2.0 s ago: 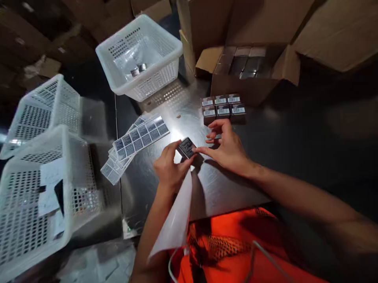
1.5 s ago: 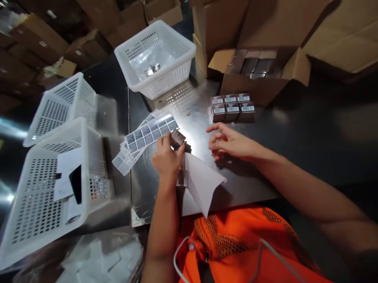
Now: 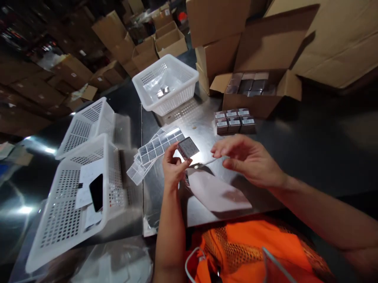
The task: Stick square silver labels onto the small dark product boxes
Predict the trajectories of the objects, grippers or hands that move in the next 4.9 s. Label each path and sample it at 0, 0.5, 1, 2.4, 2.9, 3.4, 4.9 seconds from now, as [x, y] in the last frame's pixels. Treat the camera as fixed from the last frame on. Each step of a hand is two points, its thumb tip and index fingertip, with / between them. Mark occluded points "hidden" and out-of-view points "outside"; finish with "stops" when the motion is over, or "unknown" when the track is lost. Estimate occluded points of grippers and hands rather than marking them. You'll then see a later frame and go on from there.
small dark product box: [187, 149] [199, 160] [199, 160] hidden hidden hidden hidden
white label backing sheet: [216, 191] [221, 206] [223, 205] [211, 202] [202, 168] [195, 172] [210, 187]
square silver label: [211, 160] [204, 161] [203, 161] hidden hidden hidden hidden
left hand: [191, 157]/[179, 144] [202, 170]/[193, 151] [202, 170]/[194, 150] [217, 176]/[210, 151] [200, 145]/[194, 138] [170, 146]/[171, 138] [173, 148]/[180, 157]
right hand: [220, 163]/[224, 159] [204, 158]/[212, 134] [204, 158]/[213, 135] unknown

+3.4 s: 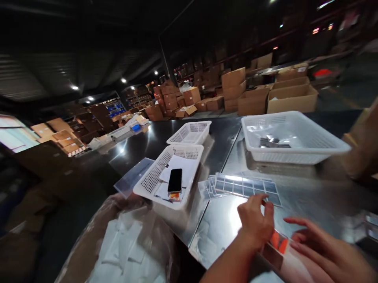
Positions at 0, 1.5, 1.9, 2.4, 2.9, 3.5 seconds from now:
small dark product box: outside outside outside [369, 282] [348, 269] [356, 277]
white label backing sheet: [295, 266] outside outside outside outside outside
square silver label: [278, 242] hidden [363, 213] [308, 254] outside outside
left hand: [269, 203]/[271, 196] [268, 208]/[271, 224] [277, 212]/[280, 231] [338, 275]/[319, 249] [329, 279]/[319, 247] [325, 276]/[328, 253]
right hand: [296, 240]/[289, 228] outside outside/[365, 222] [333, 282]/[313, 273] outside outside

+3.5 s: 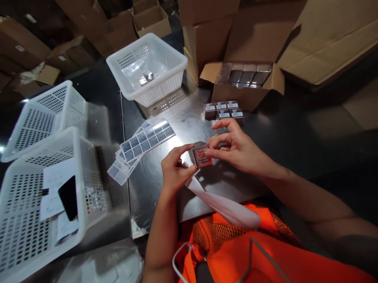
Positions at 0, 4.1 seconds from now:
small dark product box: [199, 155] [170, 140]
white label backing sheet: [221, 204] [203, 157]
square silver label: [203, 157] [170, 137]
left hand: [196, 160]/[192, 146] [179, 140]/[166, 135]
right hand: [204, 152]/[212, 130] [194, 166]/[188, 160]

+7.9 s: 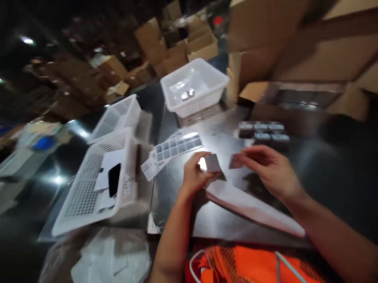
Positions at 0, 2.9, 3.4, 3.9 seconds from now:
small dark product box: [210, 164] [222, 173] [226, 176] [232, 173]
white label backing sheet: [251, 207] hidden [219, 196] [222, 203]
left hand: [220, 172]/[214, 156] [232, 177]/[226, 162] [229, 168]/[230, 166] [232, 179]/[228, 164]

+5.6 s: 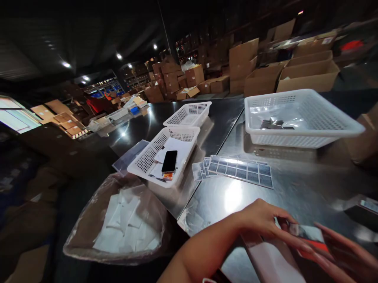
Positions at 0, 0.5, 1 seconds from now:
small dark product box: [308, 238] outside hidden
white label backing sheet: [272, 261] [274, 263] outside
left hand: [315, 256]/[298, 236] [313, 243]/[304, 220] [308, 233]/[294, 223]

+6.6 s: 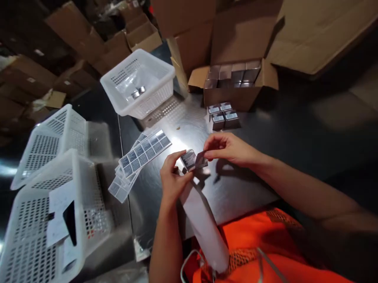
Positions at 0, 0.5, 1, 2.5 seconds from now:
small dark product box: [188, 160] [195, 164] [196, 164] [160, 156]
white label backing sheet: [204, 224] [206, 225] [205, 224] [210, 164]
square silver label: [200, 160] [198, 164] [198, 164] [160, 154]
left hand: [189, 168]/[185, 152] [195, 171]/[194, 155] [195, 171]/[193, 155] [167, 156]/[156, 154]
right hand: [201, 157]/[205, 149] [198, 165]/[203, 142] [198, 164]/[204, 142] [172, 178]/[172, 177]

